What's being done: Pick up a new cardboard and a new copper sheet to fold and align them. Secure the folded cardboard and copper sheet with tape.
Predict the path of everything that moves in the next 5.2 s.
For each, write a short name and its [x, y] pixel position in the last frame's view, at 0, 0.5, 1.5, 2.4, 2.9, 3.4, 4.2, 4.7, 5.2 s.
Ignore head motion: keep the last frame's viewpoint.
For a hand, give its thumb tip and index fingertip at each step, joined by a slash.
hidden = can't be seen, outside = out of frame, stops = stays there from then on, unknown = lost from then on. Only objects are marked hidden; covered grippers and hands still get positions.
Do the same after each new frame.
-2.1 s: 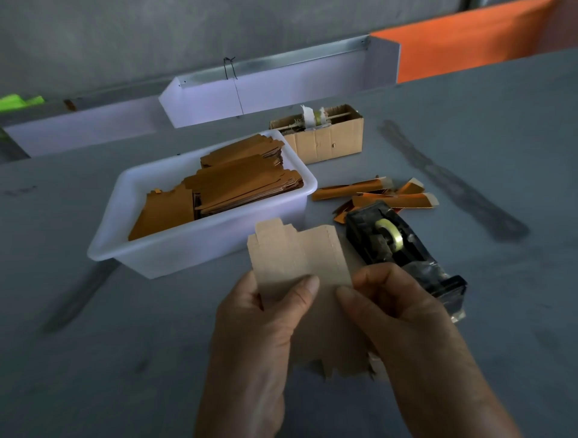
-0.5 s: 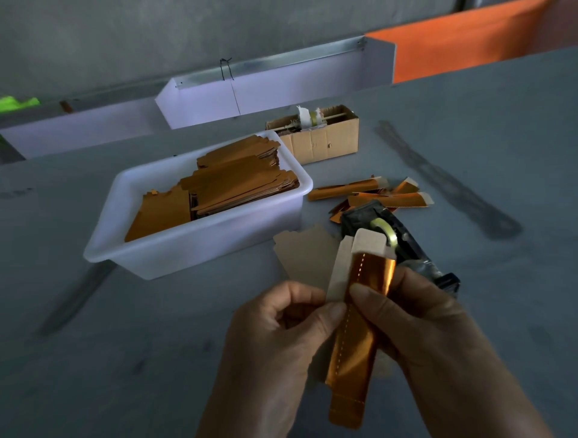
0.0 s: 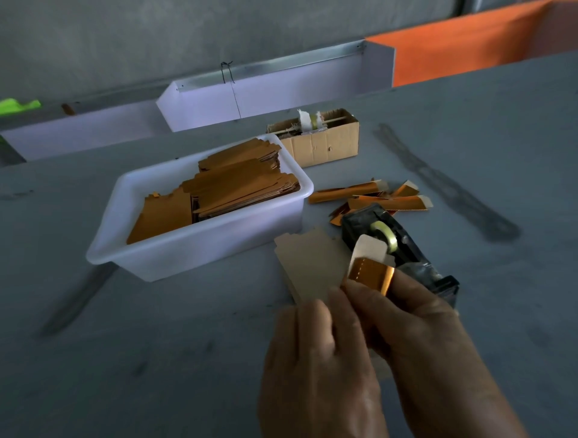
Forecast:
copper foil cardboard box blank: [366, 294] [364, 324] [392, 331] [451, 320] [440, 328] [460, 327] [407, 317] [405, 319] [400, 318]
left hand: [311, 307]/[311, 292] [348, 324]/[358, 329] [378, 320]/[388, 327] [429, 299]/[431, 312] [422, 300]/[426, 315] [453, 312]/[444, 314] [394, 304]/[405, 315] [403, 306]/[414, 311] [390, 298]/[406, 315]
right hand: [340, 290]/[335, 292] [340, 305]/[338, 308] [410, 282]/[412, 289] [450, 298]/[447, 307] [447, 314]/[438, 319] [442, 318]/[437, 321] [431, 343]/[412, 326] [398, 317]/[402, 241] [390, 319]/[385, 250]

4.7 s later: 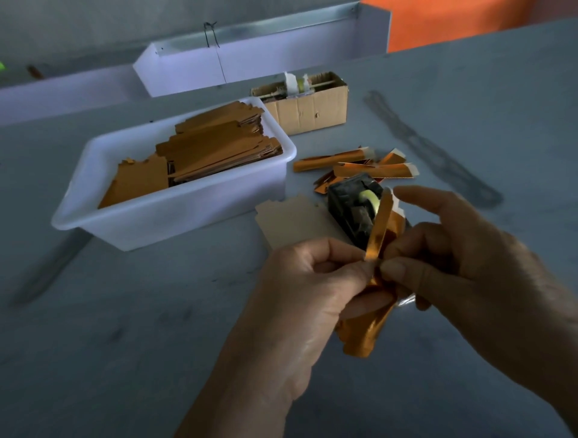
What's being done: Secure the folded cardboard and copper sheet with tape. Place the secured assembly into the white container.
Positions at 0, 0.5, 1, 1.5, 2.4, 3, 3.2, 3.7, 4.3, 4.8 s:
copper foil cardboard box blank: [377, 271] [373, 272] [381, 250] [352, 275] [385, 164] [378, 153] stops
copper foil cardboard box blank: [294, 226] [294, 226] [294, 226] [294, 226] [295, 223] [289, 226] [293, 228] [262, 223] [303, 226] [309, 234]
left hand: [379, 265]/[390, 267] [368, 257]/[382, 273] [369, 255]/[382, 275] [347, 261]/[341, 276] [286, 246]/[290, 253] [282, 246]/[284, 256] [277, 225]/[263, 261] [244, 240]/[244, 236] [274, 239]/[281, 232] [276, 220]/[277, 210]
right hand: [372, 273]/[380, 195] [365, 277]/[364, 208] [355, 277]/[400, 222] [337, 278]/[340, 232] [386, 145]/[391, 142] [361, 197]/[350, 182] [363, 202]/[351, 182] [352, 229]/[338, 205] [343, 241]/[325, 240] [344, 251]/[328, 244]

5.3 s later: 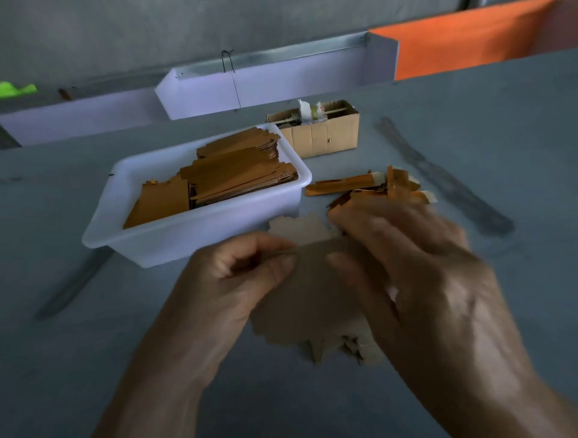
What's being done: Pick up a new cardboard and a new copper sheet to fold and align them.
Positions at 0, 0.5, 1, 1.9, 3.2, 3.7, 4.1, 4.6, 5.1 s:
copper foil cardboard box blank: [312, 294] [298, 276] [293, 278] [309, 282] [348, 307] [356, 284] [365, 279] [359, 304] [345, 323]
left hand: [298, 261]/[306, 242] [323, 283]/[320, 260] [334, 270]/[313, 250] [327, 274]/[321, 264] [366, 295]/[357, 282] [323, 300]/[332, 272] unknown
right hand: [341, 251]/[336, 220] [326, 256]/[327, 262] [328, 275]/[335, 268] [322, 282]/[341, 267] [349, 281]/[332, 268] [346, 269]/[329, 281] [329, 273]/[332, 287] [354, 271]/[341, 286] [446, 224]/[443, 217]

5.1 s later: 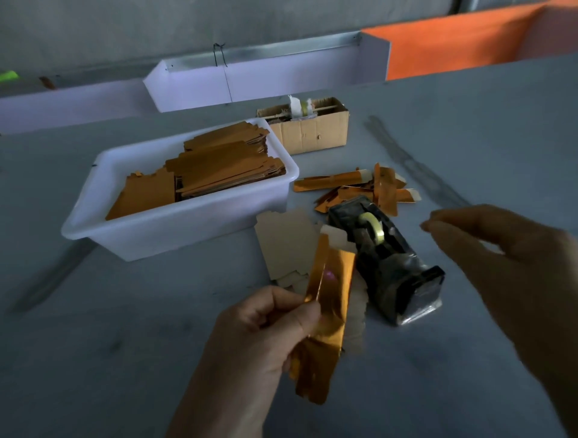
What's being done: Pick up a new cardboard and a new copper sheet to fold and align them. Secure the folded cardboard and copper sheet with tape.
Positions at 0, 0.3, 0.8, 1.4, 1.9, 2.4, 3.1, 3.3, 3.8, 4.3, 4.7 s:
copper foil cardboard box blank: [325, 313] [343, 303] [413, 301] [419, 304] [422, 297] [406, 294] [388, 298] [389, 295] [392, 277] [368, 261] [328, 269]
left hand: [347, 324]/[324, 322] [341, 291]/[346, 304] [416, 292]/[416, 305] [428, 295]/[422, 310] [411, 276]/[413, 286] [398, 276]/[400, 297] [394, 295]/[406, 300] [401, 281]/[401, 296] [382, 282]/[402, 305] [351, 270]/[365, 291] [308, 261]/[326, 275]
right hand: [425, 218]/[422, 211] [402, 269]/[396, 269] [406, 266]/[397, 279] [431, 280]/[427, 287] [423, 293]/[419, 297] [487, 297]/[465, 285] [380, 311]/[388, 223] [397, 311]/[381, 230] [378, 308]/[376, 242] [347, 296]/[352, 245] [338, 269]/[314, 258]

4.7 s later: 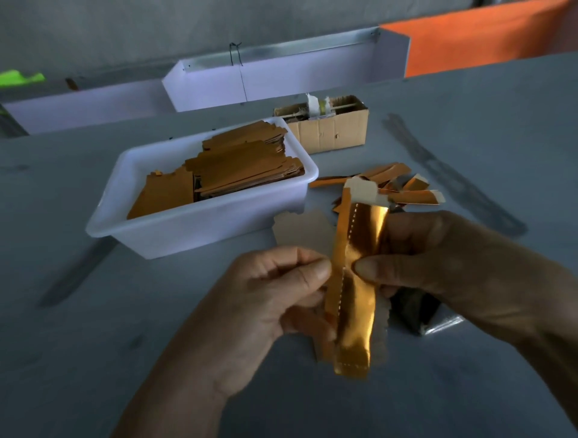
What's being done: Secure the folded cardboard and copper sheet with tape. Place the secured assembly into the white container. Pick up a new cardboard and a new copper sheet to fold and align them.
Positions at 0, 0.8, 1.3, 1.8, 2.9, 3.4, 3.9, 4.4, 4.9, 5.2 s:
copper foil cardboard box blank: [356, 276] [376, 172] stops
copper foil cardboard box blank: [307, 233] [315, 244] [313, 252] [299, 241] [318, 276] [318, 273] [325, 267] [314, 291] [318, 289] [312, 278]
left hand: [333, 266]/[352, 281] [302, 254]/[298, 268] [302, 266]/[290, 263] [277, 258]/[291, 256] [344, 274]/[329, 259] [339, 274]/[340, 272] [342, 255]/[364, 278] [338, 294]/[331, 277] [344, 280]/[332, 274] [327, 283]/[340, 291]
right hand: [367, 277]/[339, 264] [401, 166]/[402, 147] [367, 257]/[356, 244] [357, 259]/[348, 251] [346, 296]/[344, 269] [343, 315]/[340, 269] [303, 334]/[322, 256] [338, 313]/[331, 284] [321, 321]/[342, 288] [309, 335]/[306, 267]

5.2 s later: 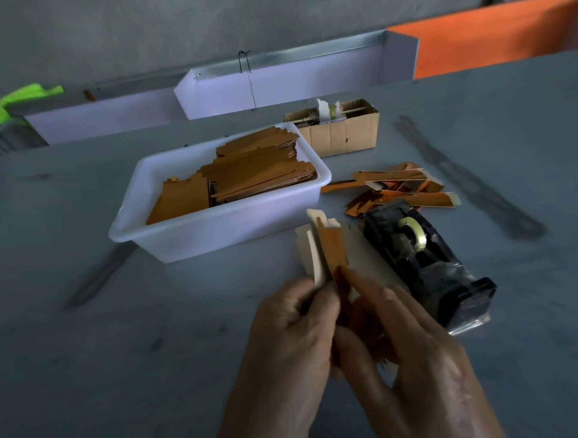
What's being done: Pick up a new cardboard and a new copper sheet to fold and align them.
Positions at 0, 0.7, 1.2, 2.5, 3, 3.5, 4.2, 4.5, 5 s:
copper foil cardboard box blank: [331, 280] [372, 292] [339, 305] [329, 284] [348, 273] [346, 285] [349, 318] [354, 296] [337, 306]
left hand: [346, 285]/[358, 293] [363, 300]/[381, 307] [374, 290]/[352, 259] [333, 270]/[327, 246] [312, 260]/[321, 243] [315, 271]/[319, 266] [327, 285]/[344, 294] [343, 273]/[340, 254] [363, 273]/[352, 258]
right hand: [330, 336]/[325, 269] [367, 303]/[352, 270] [372, 309]/[343, 282] [352, 313]/[344, 294] [392, 273]/[375, 245] [397, 284]/[377, 264] [401, 330]/[380, 320] [357, 305]/[353, 304] [350, 337]/[331, 302]

